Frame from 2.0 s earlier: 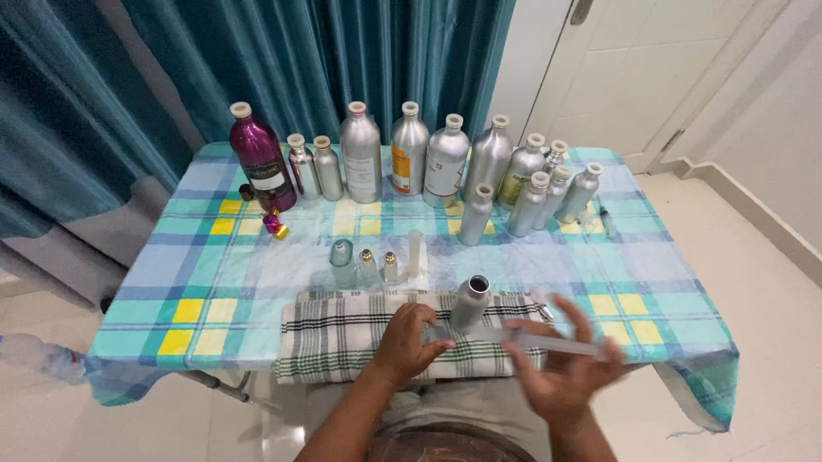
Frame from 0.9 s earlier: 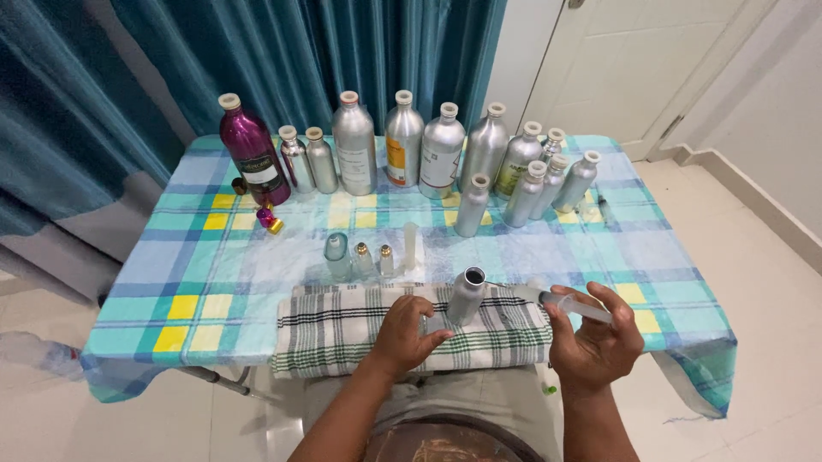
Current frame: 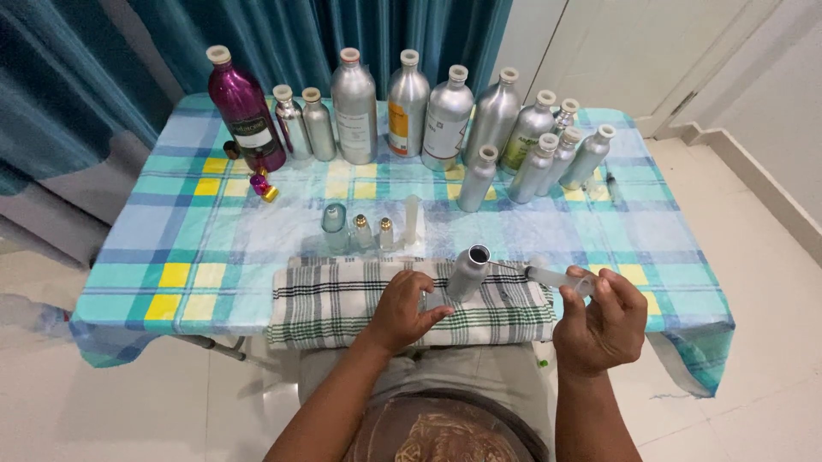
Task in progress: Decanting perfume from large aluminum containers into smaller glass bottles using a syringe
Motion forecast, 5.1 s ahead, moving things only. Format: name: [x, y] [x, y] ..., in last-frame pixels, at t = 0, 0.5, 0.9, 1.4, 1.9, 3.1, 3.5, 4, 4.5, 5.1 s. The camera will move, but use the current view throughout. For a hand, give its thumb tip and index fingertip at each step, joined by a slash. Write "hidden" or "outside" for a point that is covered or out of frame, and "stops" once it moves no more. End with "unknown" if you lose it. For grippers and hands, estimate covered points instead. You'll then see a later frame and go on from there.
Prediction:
clear plastic syringe with needle: [557, 280] [507, 322] [456, 313] [439, 305] [442, 304] [554, 301] [575, 276] [556, 272] [599, 275] [513, 292]
clear glass perfume bottle: [432, 300] [433, 299] [431, 302] hidden hidden [427, 295] [429, 296] [429, 299] [421, 294] [409, 280]
left hand: [451, 310]/[429, 294] [451, 315]/[433, 292] [446, 314]/[434, 294] [438, 314]/[445, 295] [439, 311]/[443, 296] [446, 308]/[430, 281] [449, 307]/[433, 288] [449, 309]/[431, 286] [444, 302]/[427, 282] [433, 283]/[416, 266]
right hand: [562, 286]/[600, 283] [519, 329]/[553, 325] [456, 320]/[471, 303] [431, 317]/[444, 286] [435, 310]/[437, 288] [534, 311]/[632, 317] [564, 280]/[658, 295] [557, 277]/[600, 281] [616, 288]/[650, 296] [497, 304]/[508, 286]

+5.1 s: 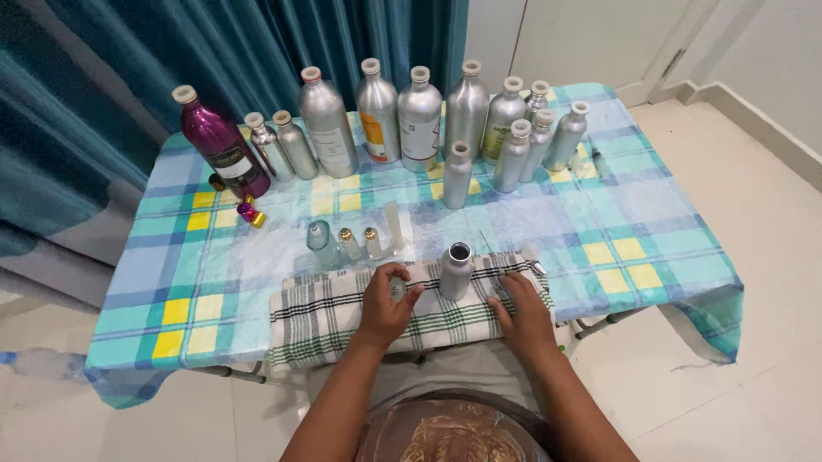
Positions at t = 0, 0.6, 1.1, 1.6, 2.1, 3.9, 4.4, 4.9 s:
clear plastic syringe with needle: [503, 285] [494, 270] hidden hidden hidden [505, 282] stops
clear glass perfume bottle: [397, 287] [393, 284] [386, 289] [307, 279] [290, 248] stops
blue-tinted glass perfume bottle: [322, 243] [322, 243] [322, 243] [322, 243] [322, 243] [378, 285] stops
left hand: [421, 287]/[404, 272] [424, 296]/[395, 265] [416, 309]/[392, 274] [333, 295]/[304, 269] [307, 258]/[281, 234] [395, 301]/[382, 262] stops
right hand: [490, 299]/[499, 279] [479, 305]/[485, 281] [475, 313]/[484, 280] stops

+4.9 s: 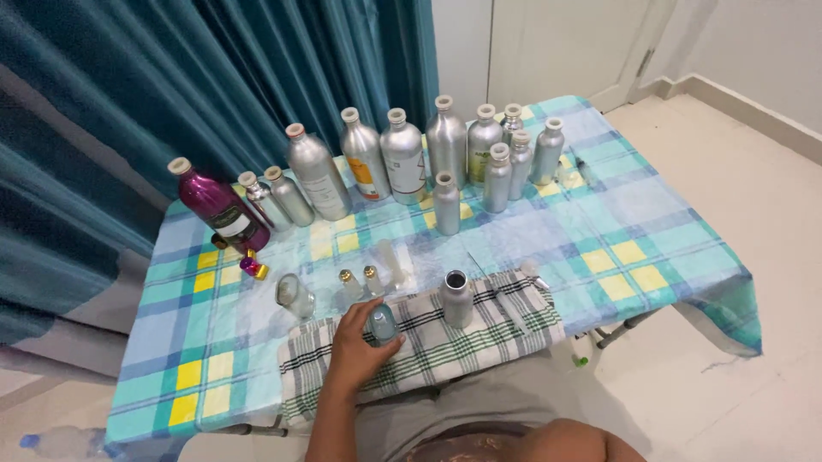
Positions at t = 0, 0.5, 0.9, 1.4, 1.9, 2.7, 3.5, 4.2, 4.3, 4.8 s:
blue-tinted glass perfume bottle: [383, 325] [382, 324] [398, 324] [397, 325] [401, 328] [397, 340] [395, 342] [401, 327] stops
small white spray nozzle cap: hidden hidden hidden hidden hidden hidden hidden [419, 316] [428, 315] [469, 304]
left hand: [399, 336]/[382, 299] [402, 335]/[383, 299] [414, 343]/[397, 301] [416, 345]/[397, 302] [420, 347]/[397, 311] [418, 346]/[400, 327] [417, 342]/[404, 324] [418, 351]/[396, 316] stops

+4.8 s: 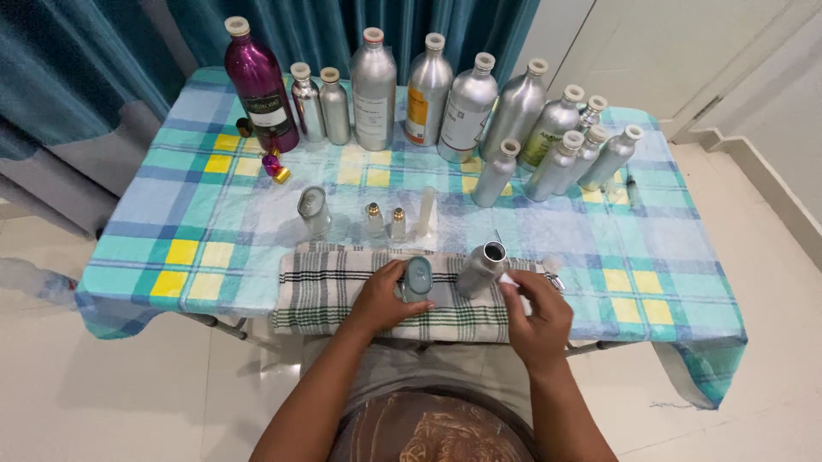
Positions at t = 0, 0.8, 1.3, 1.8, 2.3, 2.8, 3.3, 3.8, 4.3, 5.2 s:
clear plastic syringe with needle: [525, 288] [525, 288] [540, 285] [548, 301] [509, 307] [435, 267] [426, 261] [430, 263] [439, 259] [452, 254]
small white spray nozzle cap: [506, 278] [543, 298] [542, 295] stops
left hand: [430, 306]/[418, 267] [432, 306]/[418, 268] [433, 307]/[417, 271] [432, 305]/[418, 267] [432, 305]/[418, 265] [429, 304]/[416, 263] [424, 270]/[432, 249] [430, 267]/[440, 263] [435, 266]/[440, 271] [440, 268]/[436, 263]
right hand: [506, 283]/[511, 274] [540, 298]/[539, 292] [537, 311]/[545, 292] [569, 328]/[577, 311] [540, 326]/[544, 307] [434, 262]/[437, 246] [414, 264]/[414, 251] [415, 265]/[422, 251] [421, 260]/[428, 247] [436, 256]/[454, 223]

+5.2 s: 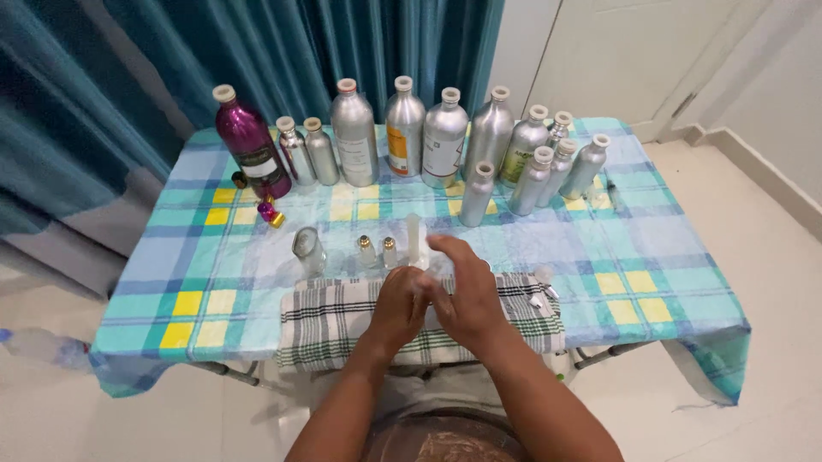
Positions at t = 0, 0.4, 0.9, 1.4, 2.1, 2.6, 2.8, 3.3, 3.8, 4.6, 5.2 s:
clear plastic syringe with needle: [429, 276] [427, 286] [561, 294] [571, 285] [564, 290] [562, 290] [559, 290] [555, 293] [553, 293] [455, 297] [412, 279]
left hand: [430, 292]/[427, 288] [427, 299]/[432, 281] [393, 310]/[392, 276] [392, 302]/[395, 273] [398, 301]/[397, 274] [400, 301]/[398, 276] [401, 302]/[398, 276] [400, 301]/[399, 276] [400, 300]/[399, 276] [401, 301]/[399, 278] [419, 289]/[424, 279]
right hand: [419, 280]/[432, 247] [412, 292]/[447, 260] [534, 287]/[619, 290] [558, 272]/[657, 293] [557, 281]/[630, 301] [566, 284]/[623, 301] [566, 288]/[619, 302] [566, 294]/[600, 301] [569, 291]/[593, 301] [455, 300]/[478, 294] [403, 286]/[406, 266]

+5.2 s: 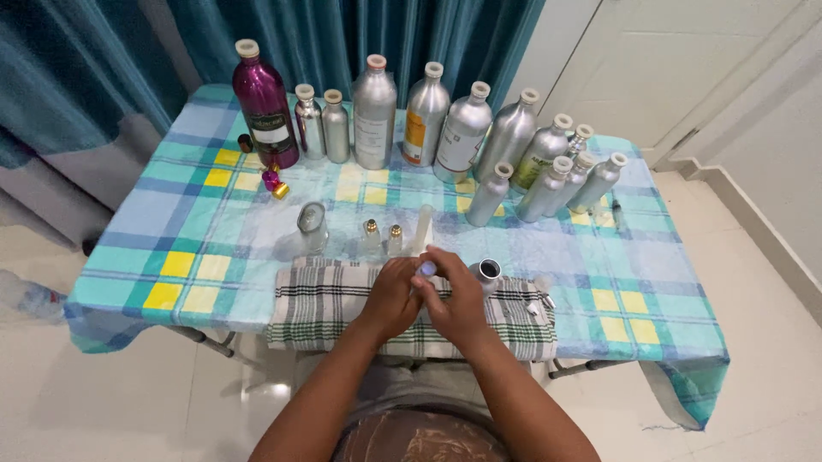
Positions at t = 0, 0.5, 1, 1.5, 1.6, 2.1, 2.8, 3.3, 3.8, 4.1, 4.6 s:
clear plastic syringe with needle: [426, 269] [425, 274] [433, 273] [443, 273] [446, 273] [451, 269] [451, 278] [626, 317] [615, 308] [605, 307] [600, 305]
left hand: [429, 280]/[434, 271] [425, 286]/[430, 276] [431, 286]/[428, 284] [431, 289]/[432, 279] [431, 290]/[432, 278] [433, 285]/[431, 274] [433, 299]/[407, 257] [434, 307]/[411, 261] stops
right hand: [415, 276]/[422, 256] [418, 274]/[416, 269] [424, 273]/[424, 268] [434, 269]/[435, 264] [435, 269]/[437, 264] [435, 267]/[441, 256] [428, 288]/[466, 255] [605, 301]/[757, 353] [591, 301]/[708, 333] [588, 303]/[690, 337] [592, 306]/[678, 326]

